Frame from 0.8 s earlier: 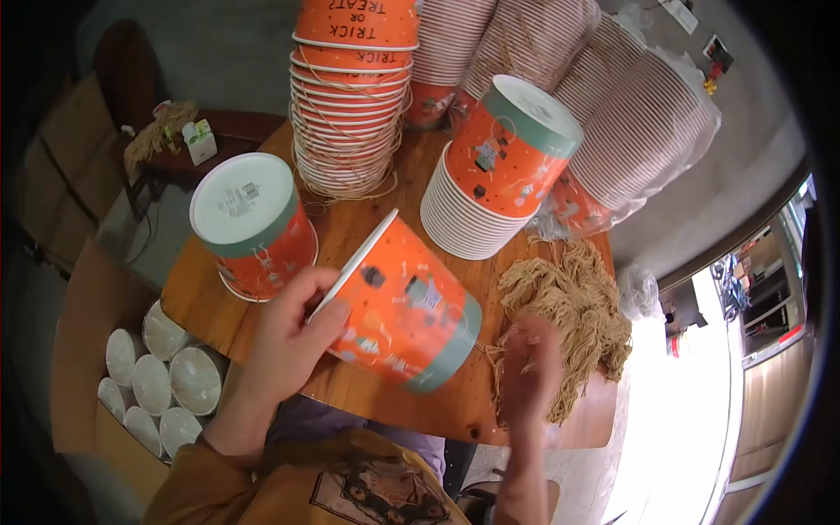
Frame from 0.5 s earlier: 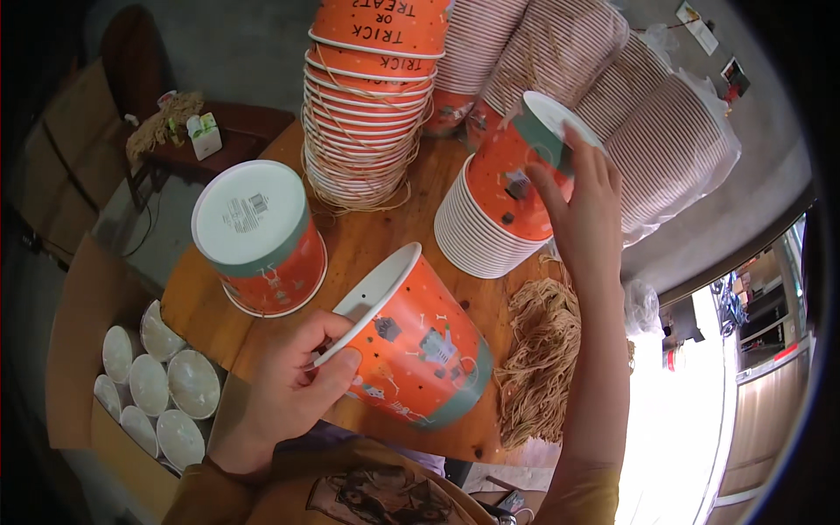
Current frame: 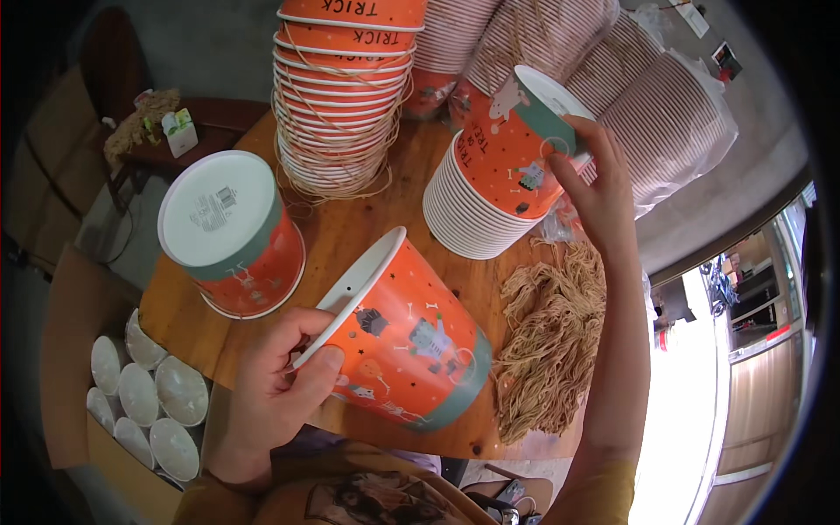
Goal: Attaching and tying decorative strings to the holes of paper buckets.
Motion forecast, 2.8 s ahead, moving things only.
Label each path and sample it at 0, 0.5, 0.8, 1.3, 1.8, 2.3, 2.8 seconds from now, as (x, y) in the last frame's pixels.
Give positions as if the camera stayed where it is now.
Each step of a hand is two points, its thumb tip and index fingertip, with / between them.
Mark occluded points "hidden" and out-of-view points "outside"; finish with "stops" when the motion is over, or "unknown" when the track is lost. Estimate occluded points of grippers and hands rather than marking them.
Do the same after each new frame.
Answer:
orange Halloween paper bucket: (396, 335) (417, 321) (430, 311) (443, 333) (446, 332) (451, 340) (457, 350)
orange Halloween paper bucket: (522, 144) (530, 151) (547, 163) (554, 177) stops
tan twine string: hidden hidden hidden (494, 371) (493, 376) (471, 395) (438, 423)
left hand: (336, 352)/(340, 334) (355, 350)/(361, 335) (392, 374)/(401, 365) (422, 402)/(437, 402) (431, 400)/(441, 400) unknown
right hand: (555, 159)/(568, 126) (552, 159)/(567, 129) (585, 193)/(600, 164) (511, 367)/(514, 360) (519, 366)/(524, 361) (494, 392)/(503, 383) (436, 436)/(438, 434)

